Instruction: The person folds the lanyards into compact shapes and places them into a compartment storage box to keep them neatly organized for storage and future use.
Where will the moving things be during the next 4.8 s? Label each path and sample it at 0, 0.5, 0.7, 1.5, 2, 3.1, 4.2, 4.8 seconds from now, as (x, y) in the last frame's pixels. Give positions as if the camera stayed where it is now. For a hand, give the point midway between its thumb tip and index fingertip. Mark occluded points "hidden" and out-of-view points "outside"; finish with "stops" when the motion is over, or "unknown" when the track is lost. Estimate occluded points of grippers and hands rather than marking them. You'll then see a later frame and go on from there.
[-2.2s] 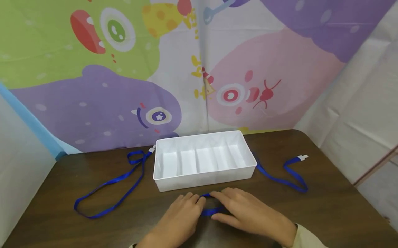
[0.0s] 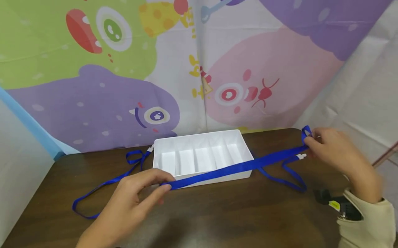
blue lanyard with white clip: (239, 167) (210, 202) (209, 214) (195, 212) (193, 199) (199, 175) (199, 170) (200, 171)
left hand: (173, 183) (177, 185) (196, 206) (176, 210) (158, 205) (135, 183) (124, 182) (119, 189)
right hand: (299, 142) (243, 156) (191, 208) (203, 210) (214, 197) (255, 170) (277, 158) (284, 152)

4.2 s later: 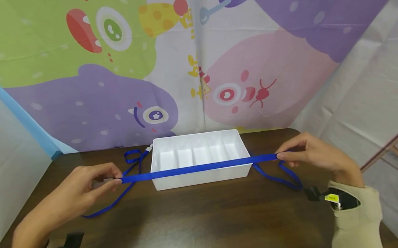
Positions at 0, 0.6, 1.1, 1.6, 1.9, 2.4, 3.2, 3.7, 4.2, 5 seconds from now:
blue lanyard with white clip: (198, 168) (199, 169) (194, 164) (182, 170) (179, 165) (185, 173) (187, 192) (193, 204) (190, 217) (189, 224)
left hand: (123, 180) (118, 187) (101, 186) (67, 201) (79, 182) (113, 170) (126, 175) (142, 182) (154, 183) (170, 193)
right hand: (274, 157) (280, 151) (279, 134) (269, 140) (263, 145) (261, 150) (255, 154) (247, 163) (237, 172) (223, 183)

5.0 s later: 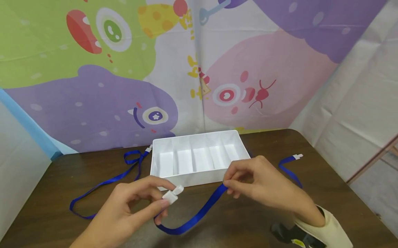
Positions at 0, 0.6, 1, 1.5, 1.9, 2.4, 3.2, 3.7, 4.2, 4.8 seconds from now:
blue lanyard with white clip: (188, 225) (189, 229) (192, 227) (190, 227) (190, 215) (192, 201) (192, 189) (190, 182) (184, 174) (182, 172)
left hand: (170, 194) (186, 202) (192, 205) (194, 201) (189, 201) (178, 200) (159, 193) (154, 189) (139, 163) (136, 160)
right hand: (223, 183) (208, 193) (201, 195) (194, 202) (204, 192) (216, 182) (231, 171) (236, 165) (234, 168) (231, 167)

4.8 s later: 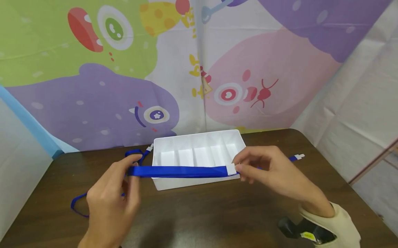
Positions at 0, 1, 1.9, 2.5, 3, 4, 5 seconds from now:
blue lanyard with white clip: (183, 172) (194, 164) (200, 168) (205, 176) (200, 176) (205, 193) (191, 201)
left hand: (137, 159) (155, 170) (160, 174) (162, 194) (162, 181) (168, 211) (184, 194)
right hand: (233, 167) (237, 149) (240, 149) (242, 153) (241, 156) (230, 166) (203, 190)

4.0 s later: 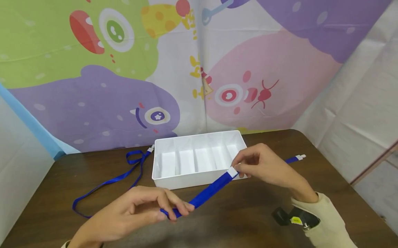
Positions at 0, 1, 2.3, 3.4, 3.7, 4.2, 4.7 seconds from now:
blue lanyard with white clip: (205, 194) (191, 202) (191, 207) (197, 197) stops
left hand: (168, 212) (185, 195) (190, 199) (186, 198) (182, 194) (183, 193) (188, 199)
right hand: (230, 167) (204, 191) (192, 200) (212, 183) (210, 184) (209, 183) (207, 181)

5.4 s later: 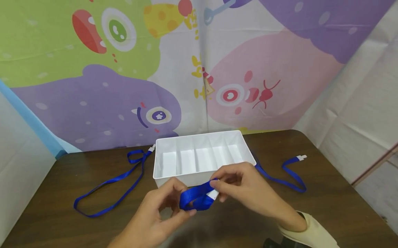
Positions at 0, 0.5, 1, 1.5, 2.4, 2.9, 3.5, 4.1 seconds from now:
blue lanyard with white clip: (198, 196) (197, 195) (196, 193) (194, 185) (197, 188) (203, 205) (206, 205) (194, 203)
left hand: (191, 201) (189, 197) (178, 192) (182, 184) (181, 191) (194, 221) (204, 226) (196, 195)
right hand: (208, 183) (209, 181) (210, 180) (212, 179) (215, 178) (214, 179) (206, 187) (198, 193)

